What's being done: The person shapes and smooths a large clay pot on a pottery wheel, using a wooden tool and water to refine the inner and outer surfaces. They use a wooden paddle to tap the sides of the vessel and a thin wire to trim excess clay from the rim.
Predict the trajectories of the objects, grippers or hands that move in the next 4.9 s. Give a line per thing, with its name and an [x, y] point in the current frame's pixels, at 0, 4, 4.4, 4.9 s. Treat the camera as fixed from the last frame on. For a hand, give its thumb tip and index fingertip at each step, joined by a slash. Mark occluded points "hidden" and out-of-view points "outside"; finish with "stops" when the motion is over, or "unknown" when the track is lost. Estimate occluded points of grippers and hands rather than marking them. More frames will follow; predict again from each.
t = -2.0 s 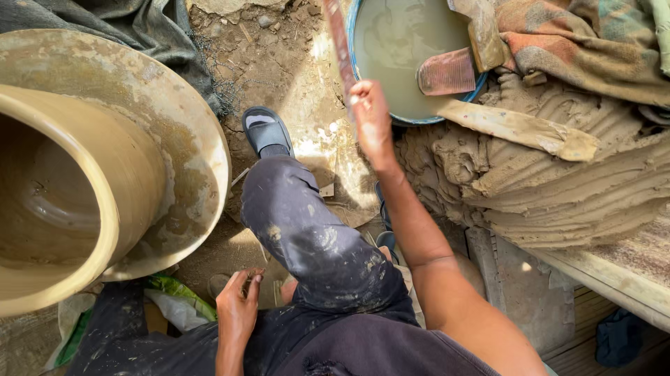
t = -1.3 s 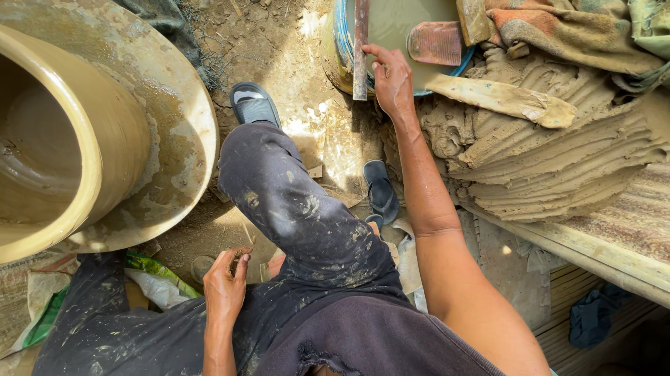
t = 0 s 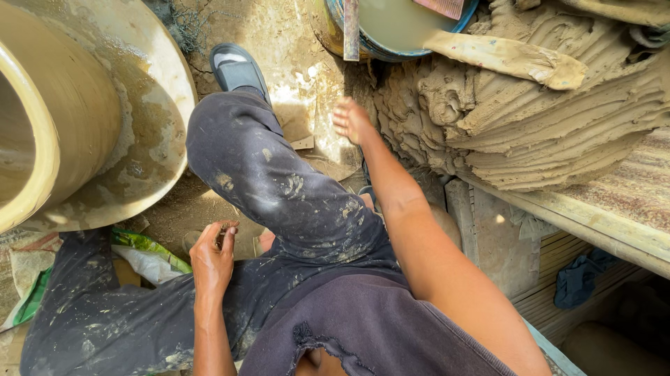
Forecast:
thin cutting wire with small stick handles: [229, 228] [207, 207] [185, 238] [208, 273]
left hand: [232, 229]/[231, 224] [216, 199]/[217, 192] [201, 245]/[192, 238] [188, 297]/[191, 290]
right hand: [344, 101]/[336, 103] outside [193, 255]/[160, 227] [231, 246]/[235, 242]

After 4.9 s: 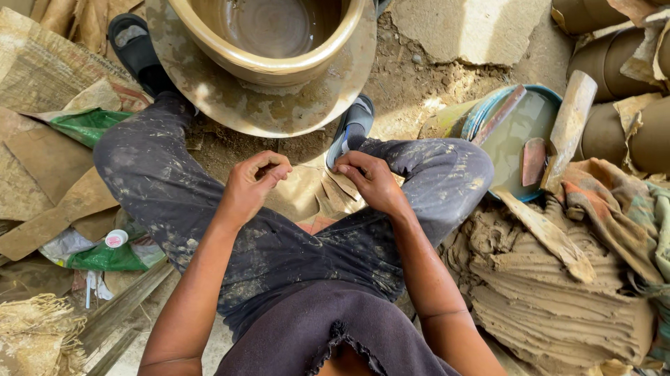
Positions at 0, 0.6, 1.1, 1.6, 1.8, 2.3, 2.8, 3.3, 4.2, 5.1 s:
large wet clay pot: [267, 29] [267, 29] [267, 29] [267, 29] [267, 29] [208, 27] [207, 52] [208, 60] [211, 70] [207, 74]
thin cutting wire with small stick handles: [309, 167] [312, 159] [324, 160] [335, 131] [329, 97] [323, 32] [327, 32] [322, 45] [324, 45] [329, 38]
left hand: [286, 167]/[288, 166] [298, 140]/[303, 123] [299, 158]/[298, 155] [316, 132]/[301, 137] [307, 85]/[287, 91] [297, 17]/[274, 17] [303, 19]/[278, 17] [300, 30]/[272, 25] [302, 30]/[275, 27] [304, 28]/[279, 26]
right hand: [340, 166]/[339, 167] [323, 178]/[324, 175] [353, 159]/[354, 159] [362, 138]/[360, 138] [356, 109]/[352, 107] [347, 40]/[349, 52] [351, 41]/[356, 52] [347, 55]/[352, 64] stops

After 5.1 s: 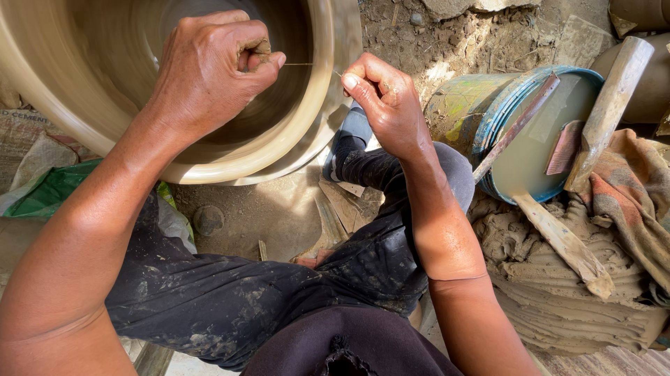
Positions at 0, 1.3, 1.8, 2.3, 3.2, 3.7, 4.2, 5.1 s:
large wet clay pot: [162, 73] [172, 79] [170, 79] [167, 82] [167, 88] [167, 89] [166, 86] [160, 84]

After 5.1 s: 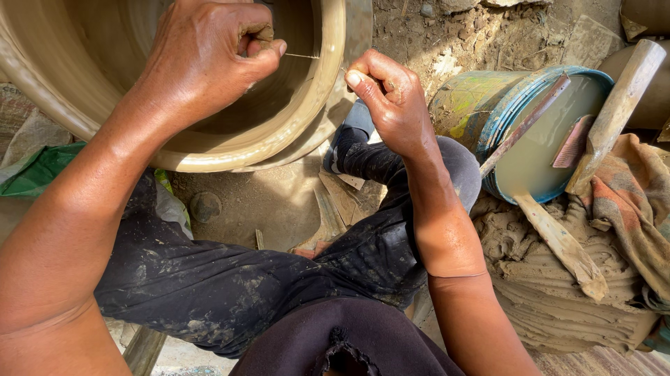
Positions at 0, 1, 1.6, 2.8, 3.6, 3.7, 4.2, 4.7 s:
large wet clay pot: [167, 65] [180, 47] [185, 36] [143, 37] stops
thin cutting wire with small stick handles: [314, 57] [311, 62] [309, 68] [301, 163] [133, 252] [106, 257] [56, 210] [56, 210]
left hand: [277, 50]/[243, 54] [276, 52]/[242, 60] [274, 56]/[243, 56] [251, 286]/[223, 270] [44, 334]/[49, 336] outside [57, 258]/[24, 262] outside
right hand: [349, 75]/[353, 87] [346, 78]/[353, 90] [343, 84]/[350, 93] [268, 205]/[260, 177] [247, 178]/[234, 167] [267, 161]/[254, 151] [371, 61]/[359, 55] [155, 94]/[134, 58]

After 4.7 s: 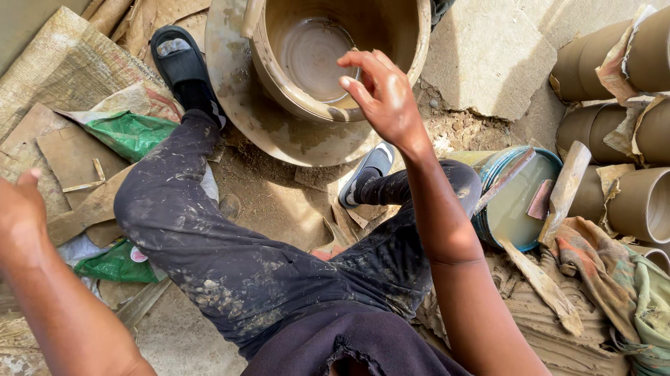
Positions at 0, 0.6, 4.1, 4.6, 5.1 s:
large wet clay pot: [337, 52] [333, 51] [315, 26] [312, 31] [298, 28]
round pottery wheel: [306, 81] [290, 87] [323, 69] stops
long strip of clay: [335, 115] [307, 111] [510, 26] [501, 38] [481, 24]
left hand: [37, 180]/[7, 186] [254, 131]/[222, 134] outside outside outside
right hand: [343, 83]/[343, 63] [265, 110]/[280, 77] [502, 19]/[502, 18] [476, 44]/[483, 23] [462, 40]/[457, 16]

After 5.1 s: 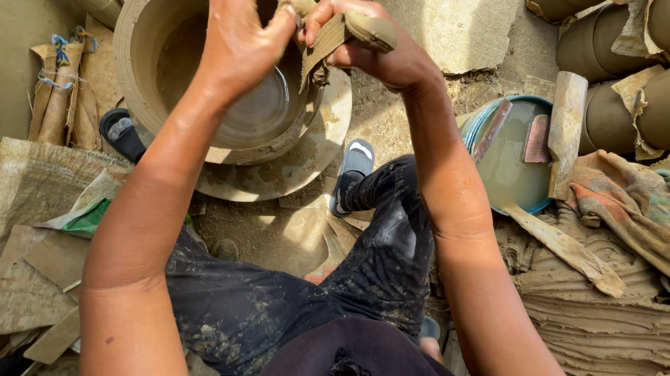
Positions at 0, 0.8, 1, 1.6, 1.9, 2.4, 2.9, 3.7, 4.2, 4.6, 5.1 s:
long strip of clay: [340, 31] outside outside [539, 294] [565, 298] stops
clay-soaked beige cloth strip: [565, 249] [565, 249] [565, 249] [565, 249] [576, 238] [505, 158] [462, 138] [472, 142] outside outside [666, 122]
left hand: [295, 9]/outside [534, 224]/[558, 174] [563, 313]/[617, 259] [444, 178]/[468, 140] [441, 153]/[460, 121] [439, 151]/[440, 123] [401, 148]/[392, 131] [434, 134]/[426, 107] [564, 155]/[599, 119] [646, 147]/[648, 145] [569, 123]/[576, 116]
right hand: [330, 57]/[308, 37] [630, 249]/[634, 240] outside [540, 267]/[576, 262] [544, 244]/[560, 249] [468, 138]/[464, 138] [439, 131]/[433, 137] [441, 137]/[435, 146] [585, 144]/[597, 131] [564, 149]/[569, 138] [485, 157]/[490, 145]

